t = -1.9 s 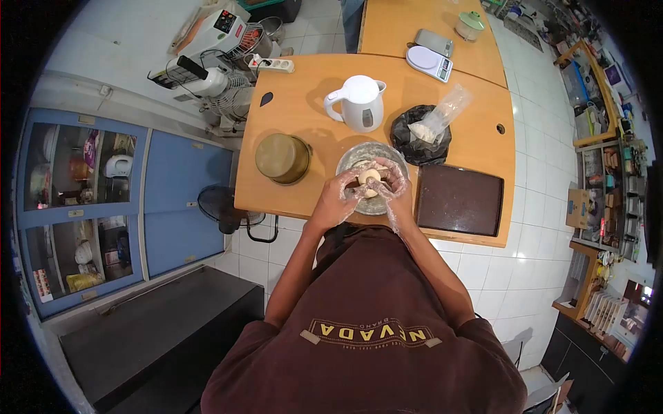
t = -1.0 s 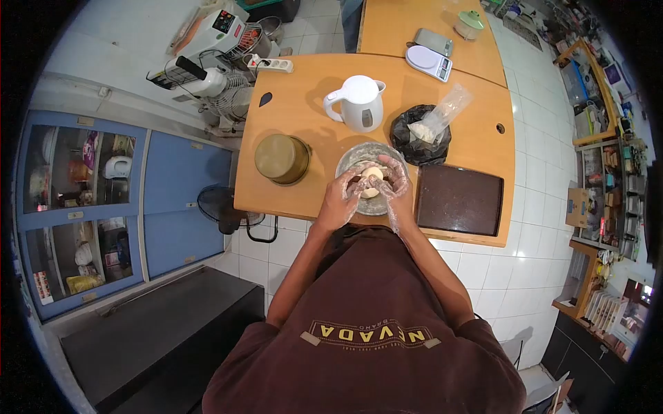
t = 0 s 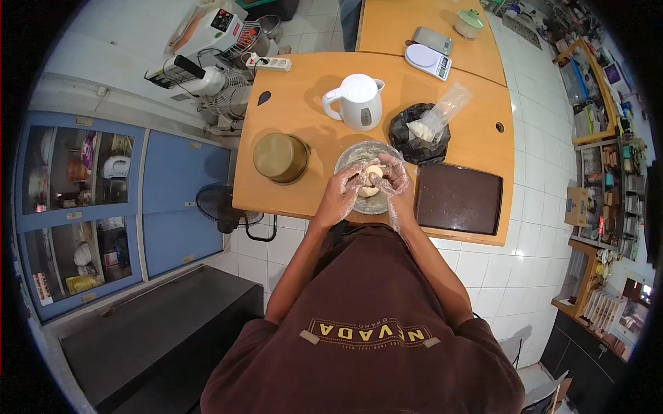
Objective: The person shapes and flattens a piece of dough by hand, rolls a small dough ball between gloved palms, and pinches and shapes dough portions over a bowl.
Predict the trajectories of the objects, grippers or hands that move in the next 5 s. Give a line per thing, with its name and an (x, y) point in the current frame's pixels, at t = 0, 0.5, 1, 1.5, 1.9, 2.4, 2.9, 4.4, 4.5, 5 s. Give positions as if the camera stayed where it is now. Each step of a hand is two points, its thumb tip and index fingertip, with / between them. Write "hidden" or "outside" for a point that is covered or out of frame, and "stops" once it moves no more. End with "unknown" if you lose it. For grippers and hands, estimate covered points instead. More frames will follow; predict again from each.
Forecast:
small round piece of dough: (374, 173) (374, 169) (377, 165) (380, 165) (380, 162) (368, 162) (376, 159) (382, 156) (383, 154) (378, 158)
left hand: (361, 180)/(364, 166) (368, 182)/(372, 163) (373, 179)/(374, 156) (366, 175)/(369, 158) (369, 182)/(373, 159) (358, 167)/(362, 149) (374, 170)/(375, 152) (371, 163)/(374, 145) (366, 158)/(377, 147) (365, 179)/(365, 155)
right hand: (372, 176)/(380, 157) (374, 172)/(380, 155) (377, 167)/(384, 151) (378, 168)/(386, 151) (379, 165)/(386, 150) (368, 167)/(375, 151) (377, 164)/(382, 148) (381, 159)/(389, 144) (383, 156)/(392, 142) (376, 162)/(384, 146)

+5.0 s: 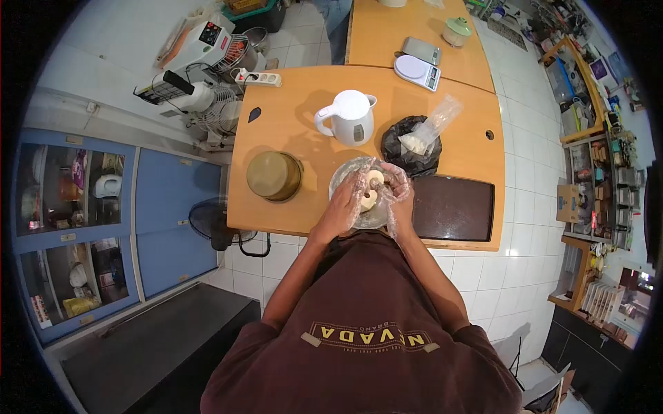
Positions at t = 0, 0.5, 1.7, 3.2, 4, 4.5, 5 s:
left hand: (363, 200)/(362, 175) (357, 191)/(364, 177) (333, 157)/(363, 143) (360, 191)/(358, 173) (370, 190)/(368, 174) (371, 188)/(368, 164) (371, 187)/(367, 164)

